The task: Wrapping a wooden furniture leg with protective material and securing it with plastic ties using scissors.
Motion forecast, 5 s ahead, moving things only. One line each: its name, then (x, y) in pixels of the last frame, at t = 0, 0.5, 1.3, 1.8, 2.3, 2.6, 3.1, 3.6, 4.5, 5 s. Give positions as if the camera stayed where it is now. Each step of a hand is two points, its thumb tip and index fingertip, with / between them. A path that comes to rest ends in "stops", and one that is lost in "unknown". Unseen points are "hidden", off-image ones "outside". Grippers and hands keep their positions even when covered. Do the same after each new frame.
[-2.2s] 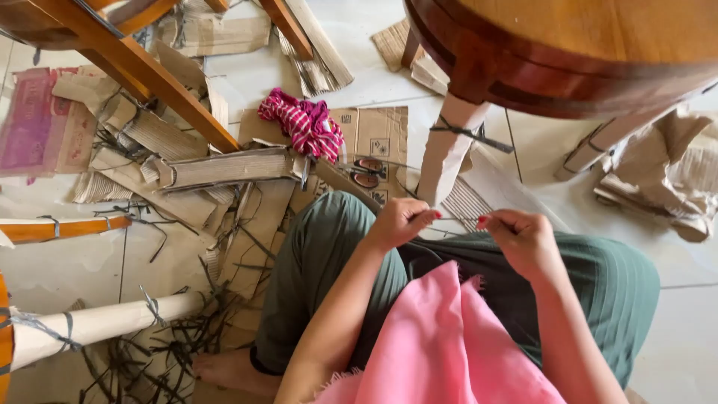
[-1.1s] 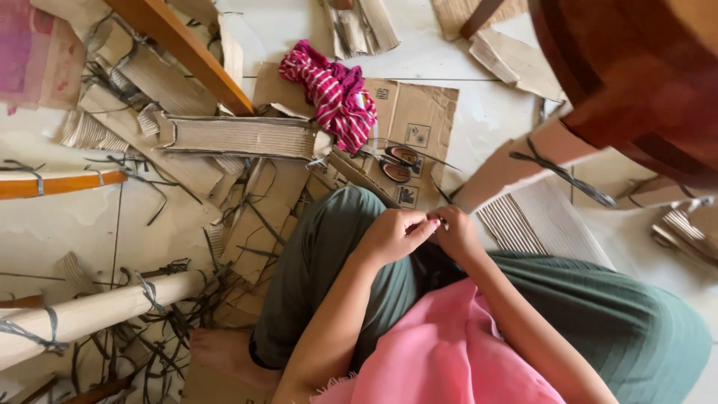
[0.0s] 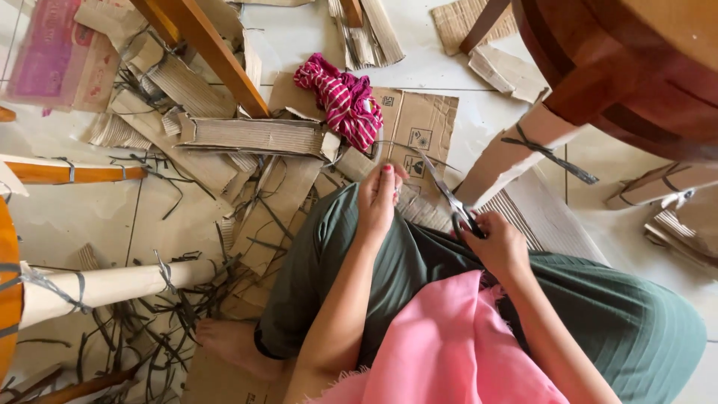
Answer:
black-handled scissors: (454, 205) (460, 260) (442, 257) (450, 250) (451, 243) stops
thin dark plastic tie: (390, 157) (377, 154) (358, 148) (409, 193) (478, 245) (514, 207) (563, 183) (501, 173) (470, 164) (452, 166)
left hand: (386, 166)/(406, 177) (393, 203)/(360, 177) (352, 167)/(351, 154) (405, 204)/(414, 191) (476, 250)/(489, 250) (479, 203)/(493, 197) (509, 188)/(469, 137) (514, 172)/(495, 136) (453, 157)/(462, 157) (426, 171)/(428, 170)
right hand: (463, 233)/(481, 223) (461, 285)/(451, 299) (436, 273)/(458, 294) (439, 269)/(454, 279) (494, 251)/(491, 227) (542, 224)/(534, 222) (564, 175)/(570, 171) (518, 184)/(508, 167) (480, 181)/(500, 170) (477, 163)/(515, 161)

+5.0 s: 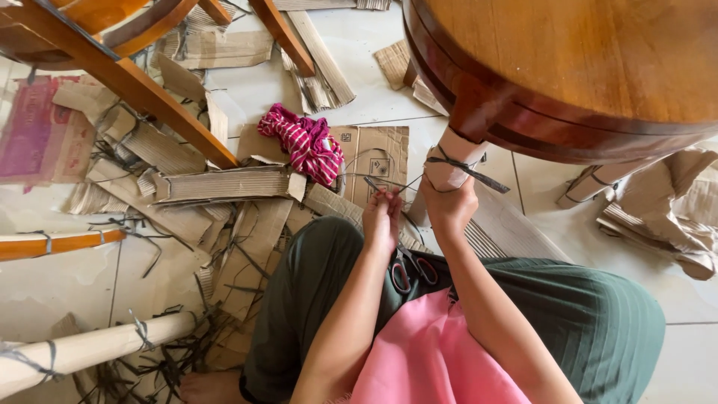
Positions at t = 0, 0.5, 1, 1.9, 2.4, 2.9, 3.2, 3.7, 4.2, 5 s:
thin dark plastic tie: (406, 185) (441, 198) (455, 203) (481, 224) (467, 188) (440, 192) (434, 192) (414, 181) (415, 181) (449, 203)
left hand: (384, 192)/(385, 191) (446, 200)/(448, 202) (449, 207)/(451, 207) (450, 198)/(412, 166) (437, 191)/(410, 164) (433, 190)/(423, 173) (434, 191)/(426, 171) (413, 177)/(421, 168) (394, 189)/(404, 185) (452, 204)/(452, 200)
right hand: (426, 179)/(461, 173) (439, 207)/(458, 178) (463, 209)/(459, 197) (513, 239)/(516, 240) (512, 196)/(511, 187) (451, 196)/(454, 179) (429, 191)/(439, 167) (426, 188)/(443, 167) (423, 177)/(456, 174) (453, 223)/(448, 216)

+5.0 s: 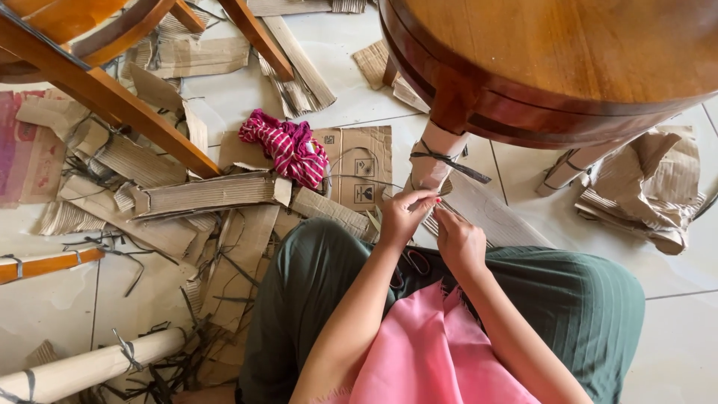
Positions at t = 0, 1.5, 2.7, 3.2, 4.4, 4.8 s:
thin dark plastic tie: (435, 198) (421, 201) (417, 196) stops
left hand: (439, 198)/(438, 194) (410, 189)/(397, 185) (403, 186)/(402, 182) (387, 181)/(383, 177) (417, 196)/(423, 195) (417, 196)/(414, 196)
right hand: (441, 217)/(435, 211) (437, 209)/(428, 209) (420, 213)/(420, 216) (440, 210)/(435, 211) (412, 202)/(412, 204) (424, 197)/(418, 197)

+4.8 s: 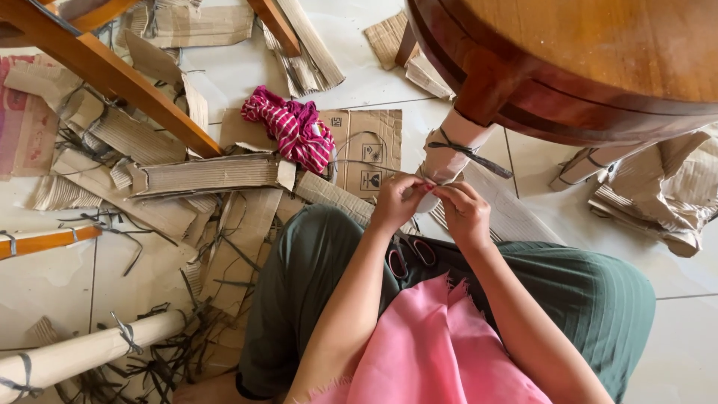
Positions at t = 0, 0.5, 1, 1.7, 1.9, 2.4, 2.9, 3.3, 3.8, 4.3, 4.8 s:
black-handled scissors: (405, 246) (405, 246) (405, 246) (405, 246) (405, 246) (405, 246) (405, 246) (397, 256) (393, 269) (394, 249) (394, 249)
left hand: (432, 188)/(429, 187) (428, 189)/(419, 163) (424, 192)/(411, 164) (429, 189)/(407, 174) (426, 192)/(403, 177) (423, 180)/(413, 177) (400, 228)/(398, 215) (393, 265)/(390, 251) (391, 266)/(402, 247) (391, 265)/(402, 258) (403, 263)/(414, 249)
right hand: (440, 189)/(435, 189) (440, 191)/(430, 188) (438, 186)/(428, 185) (436, 191)/(432, 187) (436, 193)/(431, 190) (454, 190)/(466, 200) (455, 239)/(457, 232) (407, 259)/(403, 237) (407, 271)/(403, 266) (418, 225)/(418, 225) (421, 214)/(416, 215)

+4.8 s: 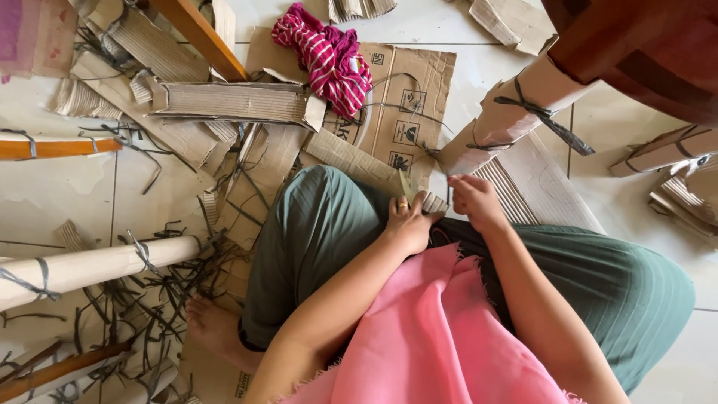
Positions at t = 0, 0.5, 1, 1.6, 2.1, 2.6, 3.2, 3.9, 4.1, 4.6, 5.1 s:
black-handled scissors: (413, 208) (413, 208) (413, 208) (413, 208) (413, 208) (413, 208) (413, 208) (413, 208) (413, 208) (413, 208) (446, 225)
short dark plastic tie: hidden hidden (216, 216) (240, 187) (258, 235) (316, 211) hidden hidden hidden hidden hidden
left hand: (425, 229)/(439, 216) (416, 221)/(424, 210) (282, 255)/(279, 236) (257, 203)/(262, 200) (244, 230)/(252, 223) (312, 209)/(310, 205) (265, 167)/(250, 144) (292, 204)/(295, 207) (294, 206)/(295, 206) (301, 191)/(304, 193) (344, 216)/(334, 210)
right hand: (454, 180)/(448, 180) (461, 197)/(464, 184) (286, 254)/(279, 255) (272, 247)/(265, 248) (305, 241)/(311, 248) (352, 214)/(348, 206) (284, 233)/(282, 214) (303, 224)/(280, 184) (306, 224)/(289, 198) (412, 240)/(412, 220) (431, 254)/(445, 225)

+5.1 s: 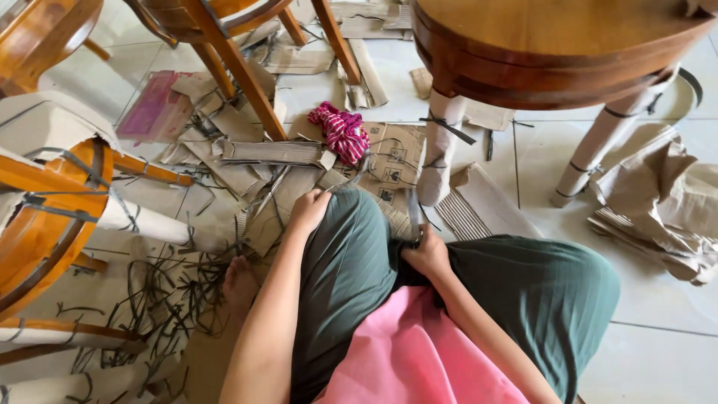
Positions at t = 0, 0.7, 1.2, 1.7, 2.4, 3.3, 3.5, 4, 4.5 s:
black-handled scissors: (415, 224) (500, 218) (524, 237) (599, 253) (604, 268) (554, 221) (508, 214) (421, 183) (410, 173)
crumpled brown corrugated paper: (659, 202) (659, 202) (659, 202) (677, 211) (707, 292) (672, 301) stops
long black plastic strap: (692, 88) (692, 88) (692, 88) (692, 88) (692, 88) (577, 188) (564, 207) (452, 188) (448, 188)
left hand: (332, 194)/(328, 200) (503, 237)/(487, 211) (522, 246)/(529, 238) (591, 270)/(590, 269) (593, 286)/(587, 286) (540, 220)/(542, 239) (503, 207)/(518, 223) (418, 188)/(416, 205) (418, 179)/(415, 192)
right hand: (405, 251)/(418, 230) (475, 242)/(495, 215) (546, 234)/(546, 223) (605, 232)/(670, 218) (663, 257)/(716, 257) (520, 256)/(518, 262) (498, 244)/(500, 249) (463, 213)/(461, 206) (414, 226)/(441, 207)

